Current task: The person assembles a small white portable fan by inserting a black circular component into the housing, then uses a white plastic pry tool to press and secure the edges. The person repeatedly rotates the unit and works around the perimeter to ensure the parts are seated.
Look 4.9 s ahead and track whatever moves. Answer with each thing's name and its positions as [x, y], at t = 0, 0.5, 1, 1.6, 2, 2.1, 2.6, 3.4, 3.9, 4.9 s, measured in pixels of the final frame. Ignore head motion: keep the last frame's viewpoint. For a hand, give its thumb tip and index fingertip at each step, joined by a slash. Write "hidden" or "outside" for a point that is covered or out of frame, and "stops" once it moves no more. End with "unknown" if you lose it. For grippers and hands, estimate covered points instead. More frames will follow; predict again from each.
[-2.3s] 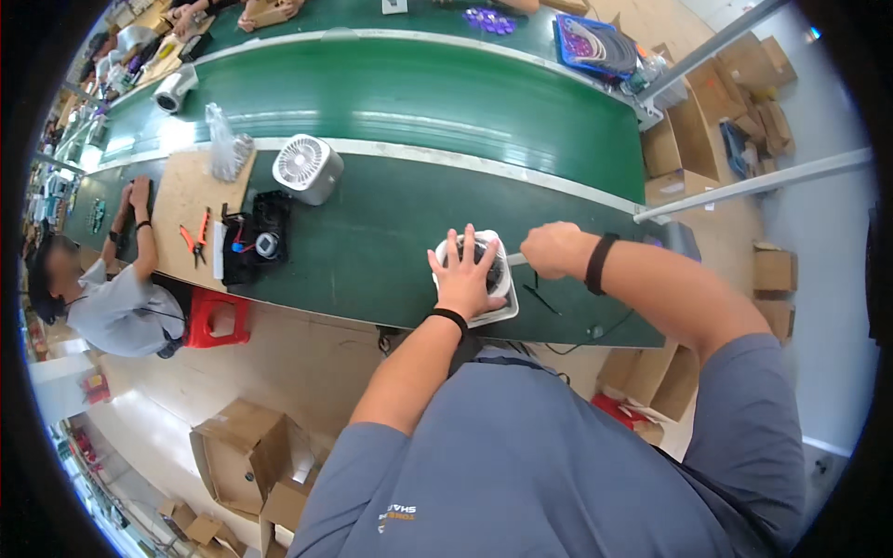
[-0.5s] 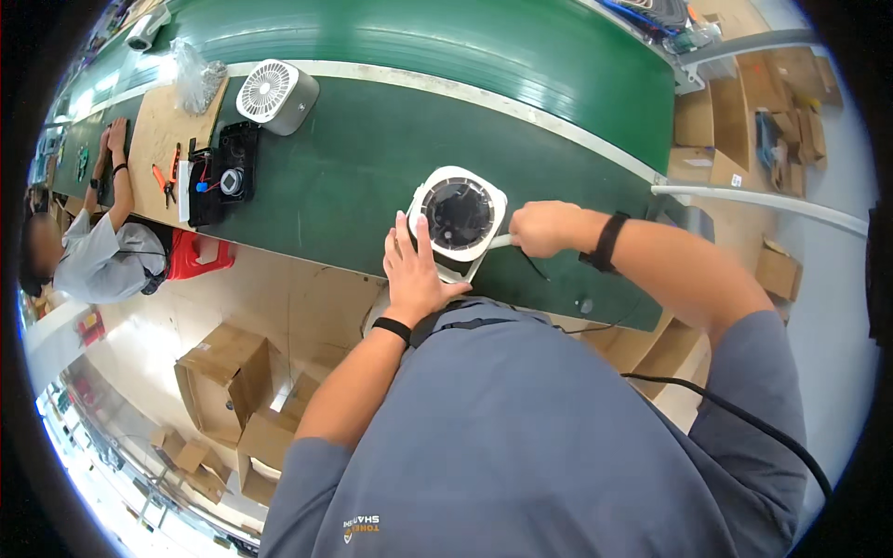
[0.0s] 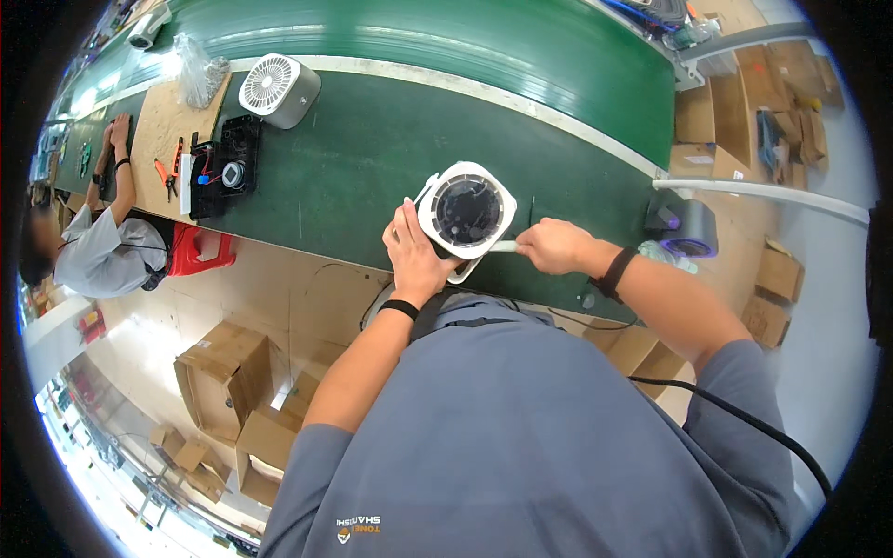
white plastic pry tool: [512, 247] [502, 240] [488, 268] [530, 277] [539, 262] [535, 258] [528, 246] [517, 235] [523, 241] [530, 234]
left hand: [464, 254]/[403, 200] [434, 191]/[422, 168] [429, 185]/[428, 170] [436, 262]/[481, 199] [450, 252]/[486, 181] [454, 254]/[478, 179] [456, 260]/[478, 177] [456, 258]/[481, 177] [452, 256]/[478, 175] [463, 265]/[469, 180]
right hand: [522, 251]/[525, 255] [519, 246]/[522, 245] [499, 273]/[501, 273] [540, 291]/[539, 291] [547, 274]/[538, 265] [545, 270]/[537, 265] [546, 262]/[539, 258] [541, 247]/[536, 245] [542, 258]/[535, 254] [540, 248]/[542, 250]

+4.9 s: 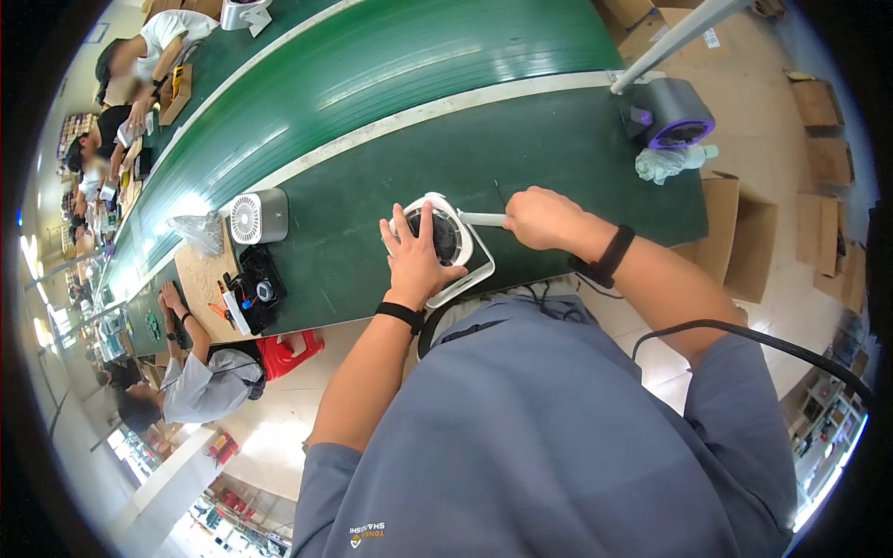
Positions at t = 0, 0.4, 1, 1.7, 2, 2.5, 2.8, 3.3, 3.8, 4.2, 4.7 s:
white plastic pry tool: [497, 219] [498, 161] [523, 219] [498, 218] [496, 217] [495, 215] [492, 214] [471, 217] [520, 244] [552, 185] [537, 203]
left hand: [463, 275]/[424, 203] [460, 274]/[426, 200] [461, 267]/[431, 200] [467, 271]/[430, 214] [469, 268]/[432, 214] [470, 266]/[433, 214] [468, 266]/[432, 215] [468, 267]/[432, 213] [469, 279]/[446, 218] [439, 257]/[414, 223] [451, 257]/[419, 223]
right hand: [511, 227]/[520, 226] [454, 215]/[464, 208] [537, 231]/[531, 215] [521, 222]/[513, 221] [520, 221]/[512, 220] [523, 218]/[515, 217] [510, 214]/[510, 214] [504, 219]/[502, 216] [532, 244]/[539, 242] [560, 193]/[575, 194] [546, 210]/[548, 214]

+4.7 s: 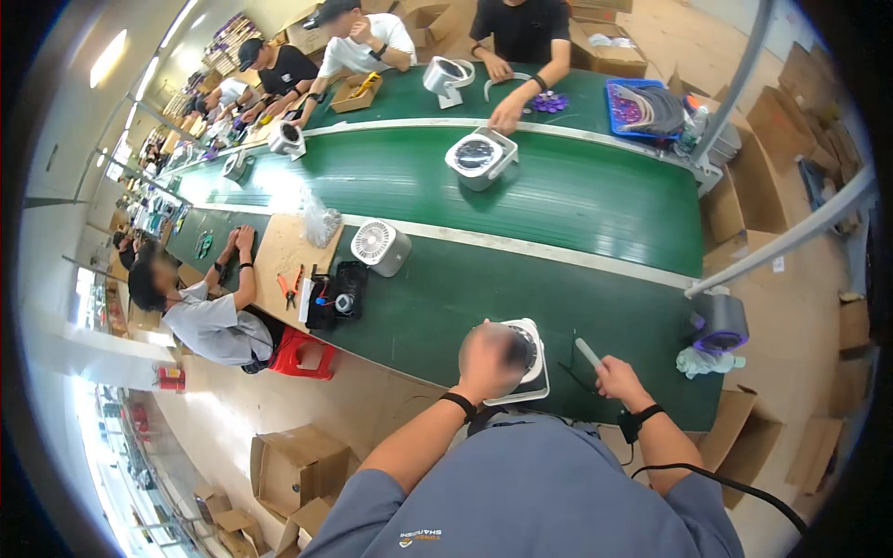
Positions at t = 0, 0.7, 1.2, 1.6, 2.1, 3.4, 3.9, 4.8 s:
white plastic pry tool: [594, 360] [561, 350] [556, 360] [582, 345] [602, 342] [614, 348] stops
left hand: [515, 369]/[508, 331] [528, 371]/[513, 327] [527, 368]/[514, 327] [520, 377]/[504, 327] [483, 361]/[470, 336] [497, 386]/[512, 329] [494, 360]/[481, 323] [516, 392]/[519, 334]
right hand: [599, 368]/[599, 372] [571, 355]/[569, 356] [565, 370]/[565, 371] [570, 357]/[585, 361] [600, 349]/[609, 339] [577, 367]/[579, 365] [579, 373]/[575, 374] [572, 393]/[568, 370]

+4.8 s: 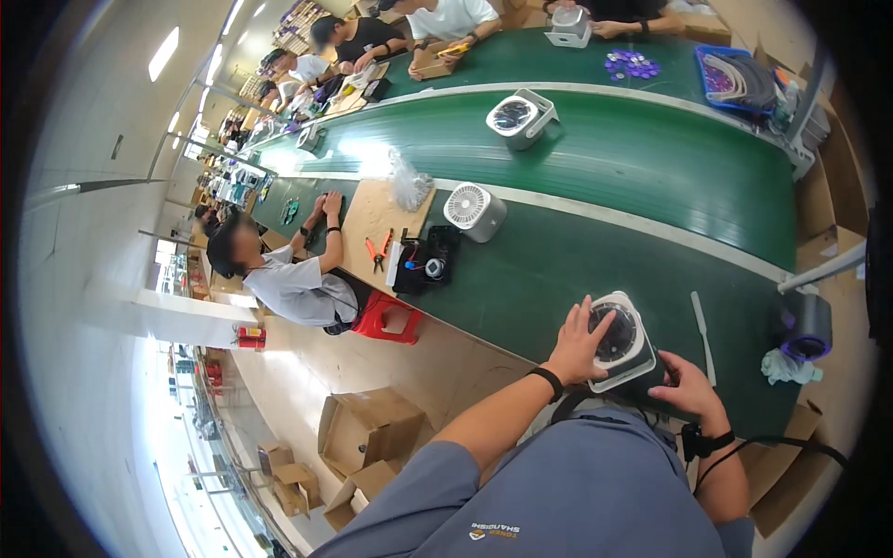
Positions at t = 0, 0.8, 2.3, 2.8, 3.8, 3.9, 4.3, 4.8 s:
thin black screwdriver: hidden [632, 372] [667, 361] [647, 361] [643, 359] [644, 358] [638, 347] [643, 349]
left hand: [601, 373]/[612, 311] [601, 371]/[593, 308] [594, 375]/[640, 316] [613, 383]/[619, 309] stops
right hand: [658, 381]/[657, 356] [638, 373]/[637, 371] [671, 373]/[665, 371] [652, 367]/[651, 367] [647, 363]/[650, 370] [648, 361]/[651, 369] [648, 365]/[640, 345] [649, 362]/[643, 350]

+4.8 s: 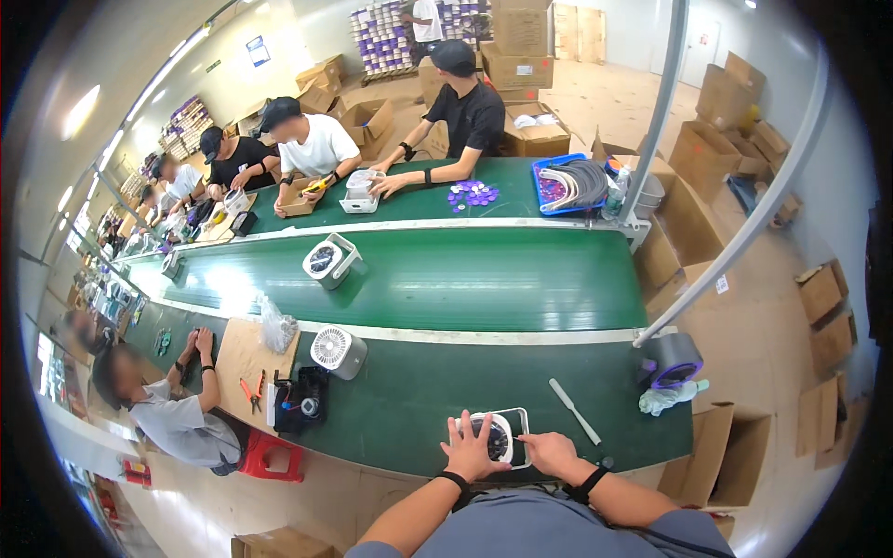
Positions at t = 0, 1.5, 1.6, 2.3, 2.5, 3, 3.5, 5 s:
thin black screwdriver: [519, 438] hidden hidden [551, 432] [550, 436] hidden hidden [515, 435]
right hand: [528, 446]/[520, 439] [540, 434]/[533, 431] [540, 431]/[534, 431] [545, 418]/[542, 427] [543, 427]/[543, 433] [539, 434]/[535, 432] [535, 436]/[532, 435] [522, 438]/[519, 438]

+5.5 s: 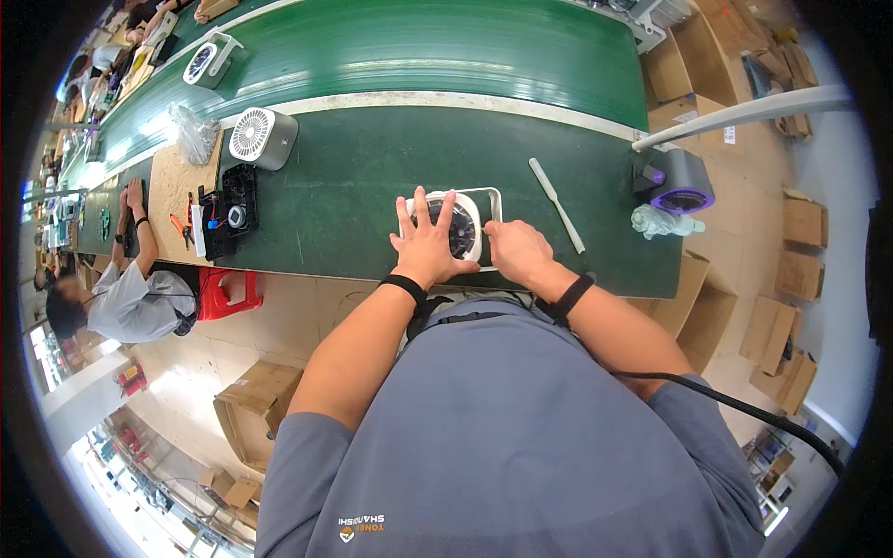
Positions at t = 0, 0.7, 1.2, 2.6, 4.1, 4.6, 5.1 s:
white portable fan with black center and stand: [453, 230] [454, 230] [455, 231] [440, 244] stops
left hand: [471, 272]/[451, 196] [471, 272]/[451, 194] [472, 272]/[451, 195] [443, 276]/[437, 198] [458, 271]/[457, 200] stops
right hand: [495, 239]/[493, 240] [494, 243]/[489, 243] [497, 239]/[491, 239] [478, 223]/[474, 224] [474, 225]/[469, 219] [471, 221]/[476, 220] [470, 231]/[466, 223]

